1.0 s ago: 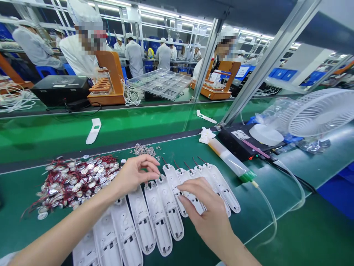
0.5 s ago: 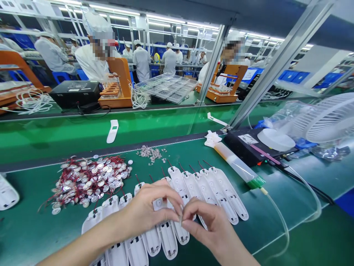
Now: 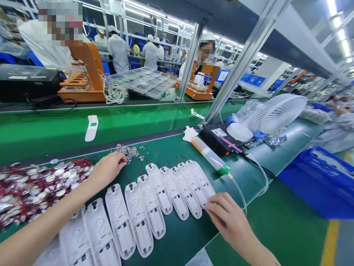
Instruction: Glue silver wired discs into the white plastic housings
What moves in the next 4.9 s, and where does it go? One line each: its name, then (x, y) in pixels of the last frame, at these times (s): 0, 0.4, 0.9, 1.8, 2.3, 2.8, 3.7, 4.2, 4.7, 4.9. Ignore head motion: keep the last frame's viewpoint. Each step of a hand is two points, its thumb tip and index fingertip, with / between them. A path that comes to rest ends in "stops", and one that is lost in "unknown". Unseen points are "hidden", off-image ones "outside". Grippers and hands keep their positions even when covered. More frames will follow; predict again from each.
left hand: (126, 160)/(126, 164) (128, 156)/(127, 159) (172, 199)/(168, 201) (129, 157)/(128, 158) (130, 154)/(127, 155) (131, 156)/(125, 156) (173, 196)/(178, 198) (206, 196)/(213, 186) stops
right hand: (211, 206)/(205, 210) (210, 213)/(200, 214) (192, 208)/(181, 206) (216, 204)/(210, 209) (218, 201)/(208, 204) (218, 201)/(207, 199) (185, 200)/(175, 202) (227, 201)/(220, 201) (224, 201)/(214, 198) (228, 204)/(215, 197)

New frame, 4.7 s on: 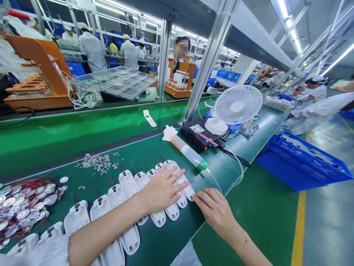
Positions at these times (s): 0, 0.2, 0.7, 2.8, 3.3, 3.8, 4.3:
pink tweezers: (209, 140) (209, 140) (204, 136) hidden (75, 172) (65, 184) (158, 220)
left hand: (183, 196)/(189, 184) (182, 196)/(189, 184) (178, 190)/(189, 182) unknown
right hand: (200, 198)/(192, 196) (203, 201)/(192, 196) (203, 135)/(207, 131) unknown

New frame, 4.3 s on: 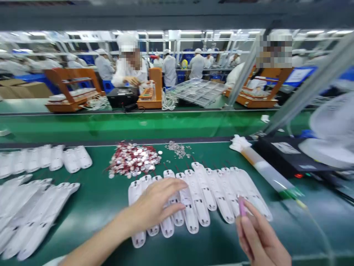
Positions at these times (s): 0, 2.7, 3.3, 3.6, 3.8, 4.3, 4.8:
pink tweezers: (242, 210) (277, 245) hidden hidden hidden hidden (265, 238)
left hand: (187, 209)/(191, 189) (252, 205)/(261, 195) unknown
right hand: (242, 214)/(234, 199) (285, 254)/(269, 230) (283, 246)/(266, 223) (286, 250)/(263, 222) (288, 253)/(262, 222) (268, 253)/(251, 224) (274, 259)/(259, 227)

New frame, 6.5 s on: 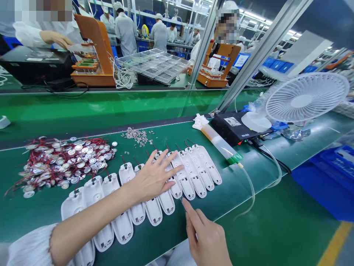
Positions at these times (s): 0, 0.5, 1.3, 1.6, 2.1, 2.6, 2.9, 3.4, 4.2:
pink tweezers: hidden hidden hidden (165, 231) (166, 236) (167, 242) (149, 241) hidden hidden
right hand: (190, 216)/(183, 199) (192, 216)/(180, 196) (185, 235)/(173, 212) (176, 250)/(165, 226) (170, 247)/(160, 223) (170, 250)/(164, 229) (152, 252)/(148, 228) (155, 249)/(146, 224) outside/(136, 244)

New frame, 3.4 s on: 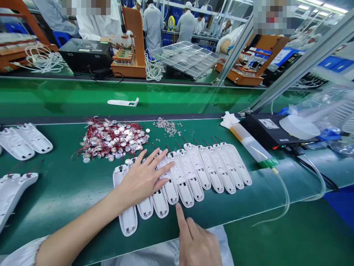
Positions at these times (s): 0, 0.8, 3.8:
right hand: (185, 227)/(177, 204) (177, 243)/(169, 218) (227, 196)/(218, 183)

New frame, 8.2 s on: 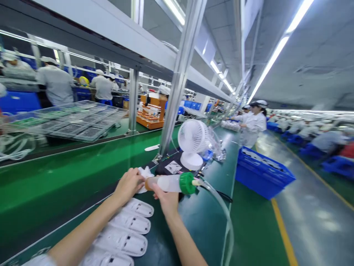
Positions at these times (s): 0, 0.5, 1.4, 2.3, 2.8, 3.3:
glue syringe with green cap: (170, 183) (203, 188) (160, 182) (157, 184) (159, 182) (160, 183)
crumpled white tissue: (144, 177) (147, 179) (136, 179) stops
left hand: (143, 181)/(145, 182) (139, 182)/(141, 183) (119, 204)/(126, 194) (122, 201)/(126, 194) stops
right hand: (154, 181)/(158, 176) (185, 175)/(184, 182) (139, 186)/(144, 189) (137, 188)/(142, 194) (139, 188)/(145, 193) (139, 187)/(145, 191)

